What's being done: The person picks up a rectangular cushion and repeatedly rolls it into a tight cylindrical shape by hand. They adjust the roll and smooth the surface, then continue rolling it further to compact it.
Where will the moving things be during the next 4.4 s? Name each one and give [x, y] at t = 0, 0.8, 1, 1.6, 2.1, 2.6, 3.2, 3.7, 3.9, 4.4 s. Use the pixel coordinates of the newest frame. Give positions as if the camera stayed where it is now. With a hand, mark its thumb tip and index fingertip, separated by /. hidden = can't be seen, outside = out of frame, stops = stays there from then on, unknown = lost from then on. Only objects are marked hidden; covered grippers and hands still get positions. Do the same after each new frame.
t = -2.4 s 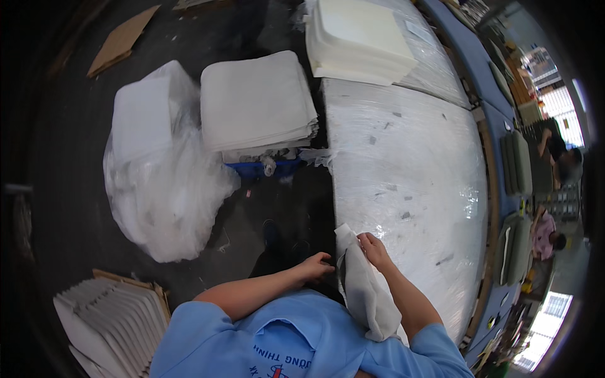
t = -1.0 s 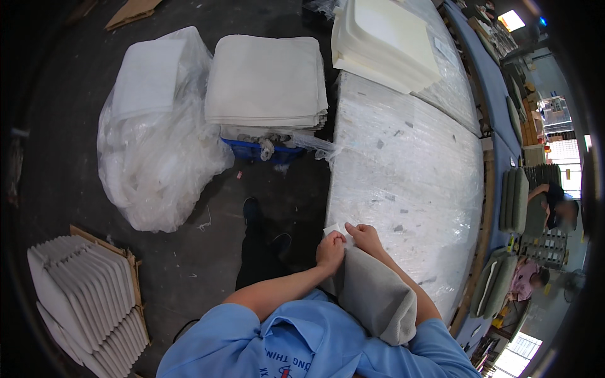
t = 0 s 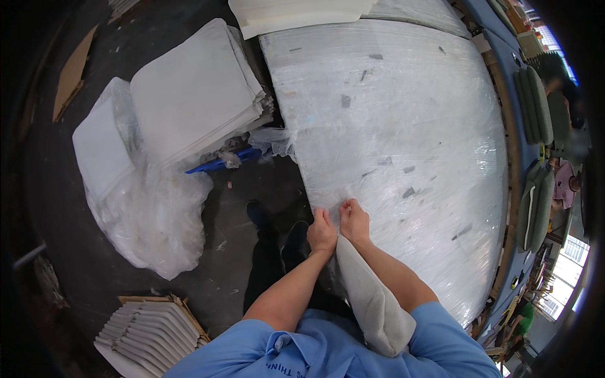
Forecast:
light grey fabric-covered cushion: [372, 298] [353, 297] [332, 296] [313, 298] [311, 302] [323, 299] [351, 301] [354, 299] [341, 298] [333, 298]
left hand: [327, 210]/[325, 212] [327, 245]/[334, 249] [317, 245]/[329, 252] [321, 224]/[330, 233] [310, 221]/[318, 231] [305, 230]/[310, 239] [295, 235]/[301, 241] [291, 232]/[297, 238] [293, 227]/[297, 234] [290, 224]/[293, 234]
right hand: [341, 207]/[343, 207] [347, 221]/[348, 233] [341, 218]/[341, 228] [358, 250]/[354, 259] [366, 282]/[359, 288] [353, 246]/[351, 244] [311, 230]/[325, 238] [312, 225]/[324, 232] [310, 222]/[322, 228] [334, 243]/[339, 244]

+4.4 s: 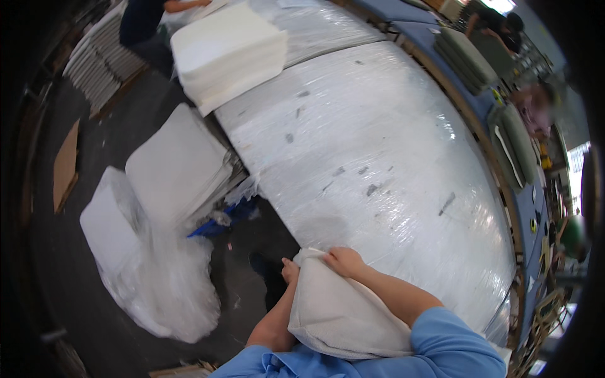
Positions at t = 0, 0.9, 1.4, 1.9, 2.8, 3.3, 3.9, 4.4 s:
light grey fabric-covered cushion: [342, 310] [359, 313] [358, 280] [359, 277] [359, 292] [354, 292] [336, 281] [356, 278]
left hand: [282, 254]/[290, 265] [343, 221]/[346, 233] [406, 171]/[395, 194] [403, 237]/[401, 220] [370, 307]/[370, 303] [371, 314]/[367, 308] stops
right hand: [322, 256]/[329, 258] [405, 341]/[392, 337] [371, 360]/[367, 352] [334, 324]/[337, 319] [350, 330]/[355, 328] [350, 329]/[348, 325] [345, 325]/[346, 315] [352, 325]/[350, 313]

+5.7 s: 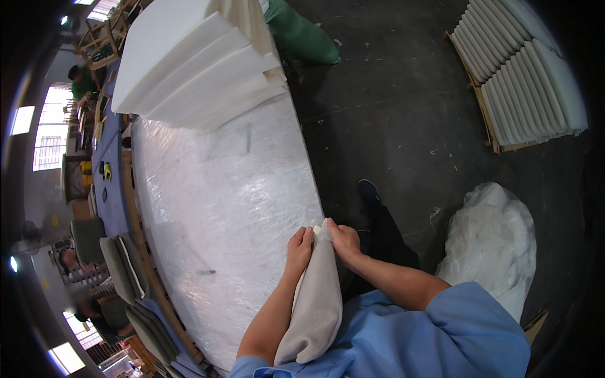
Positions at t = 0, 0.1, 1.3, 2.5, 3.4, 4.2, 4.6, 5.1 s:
light grey fabric-covered cushion: [315, 301] [318, 300] [316, 304] [334, 297] [354, 288] [303, 299] [283, 306] [316, 346]
left hand: [310, 228]/[313, 238] [313, 220]/[316, 231] [320, 235]/[317, 239] [291, 258]/[289, 263] [278, 242]/[277, 247] [304, 349]/[306, 337] [326, 357]/[317, 340] [337, 340]/[316, 346]
right hand: [330, 219]/[330, 236] [330, 220]/[333, 235] [341, 216]/[340, 233] [352, 208]/[350, 225] [352, 204]/[356, 216] [238, 201]/[257, 210] [182, 245]/[199, 236] [302, 307]/[303, 301]

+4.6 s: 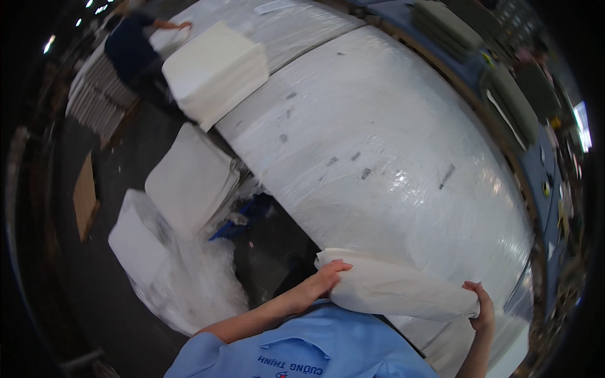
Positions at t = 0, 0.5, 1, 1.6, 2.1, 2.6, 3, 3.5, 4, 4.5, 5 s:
light grey fabric-covered cushion: [395, 286] [357, 288] [378, 275] [380, 280] [380, 279] [383, 285] [394, 285] [385, 289] [389, 285] [397, 289] [392, 285]
left hand: [339, 281]/[350, 268] [349, 318]/[352, 276] [348, 281]/[334, 274] [330, 283]/[336, 282] [313, 274]/[321, 274] [314, 266]/[327, 264] [339, 280]/[351, 273] [344, 288]/[347, 287] [327, 283]/[335, 279] [331, 266]/[341, 270] [336, 280]/[348, 269]
right hand: [478, 282]/[465, 285] [365, 250]/[364, 246] [326, 251]/[328, 248] [321, 263]/[334, 259] [316, 262]/[327, 258] [317, 262]/[330, 258] [326, 271]/[342, 264] [319, 275]/[335, 271] [321, 278]/[334, 272] [321, 269]/[328, 266] [325, 269]/[332, 266]

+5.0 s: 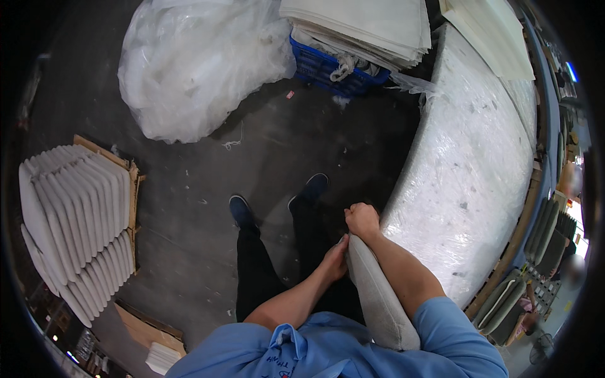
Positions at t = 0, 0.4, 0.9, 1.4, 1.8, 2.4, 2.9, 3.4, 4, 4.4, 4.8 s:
light grey fabric-covered cushion: [378, 295] [371, 299] [352, 311] [342, 303] [337, 306] [326, 312] [330, 312] [325, 301] [331, 304] [337, 309] [363, 338]
left hand: [346, 230]/[358, 234] [345, 223]/[355, 231] [349, 227]/[358, 236] [335, 222]/[345, 227] [377, 231]/[376, 216] [385, 254]/[377, 247] [388, 249]/[380, 245] [379, 258]/[373, 243] [380, 243]/[373, 238] [381, 257]/[385, 243] [351, 267]/[355, 255]
right hand: [346, 209]/[351, 214] [344, 211]/[345, 213] [347, 205]/[348, 209] [361, 218]/[362, 216] [382, 268]/[384, 265] [388, 280]/[385, 280] [395, 268]/[388, 271] [392, 281]/[389, 280] [395, 276]/[387, 279] [404, 296]/[402, 294] [396, 369]/[389, 356]

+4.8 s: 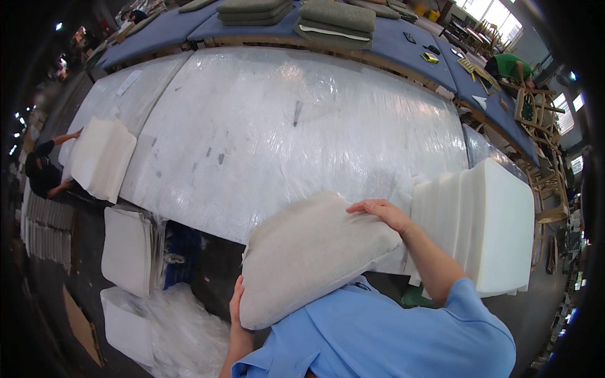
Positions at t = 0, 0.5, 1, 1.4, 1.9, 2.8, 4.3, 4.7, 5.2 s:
light grey fabric-covered cushion: [314, 257] [315, 241] [356, 257] [349, 220] [324, 257] [321, 266] [324, 259] [323, 254] [323, 245]
left hand: [241, 284]/[246, 273] [250, 271]/[256, 262] [318, 307]/[324, 292] [278, 312]/[278, 297] [249, 295]/[255, 279] [285, 211]/[280, 210] [291, 205]/[287, 209] [256, 234]/[247, 232] [284, 265]/[285, 260]
right hand: [365, 199]/[354, 208] [399, 188]/[372, 189] [405, 224]/[401, 220] [390, 211]/[388, 170] [359, 280]/[326, 266] [302, 214]/[296, 212] [306, 199]/[314, 200] [298, 216]/[301, 208] [278, 242]/[276, 238]

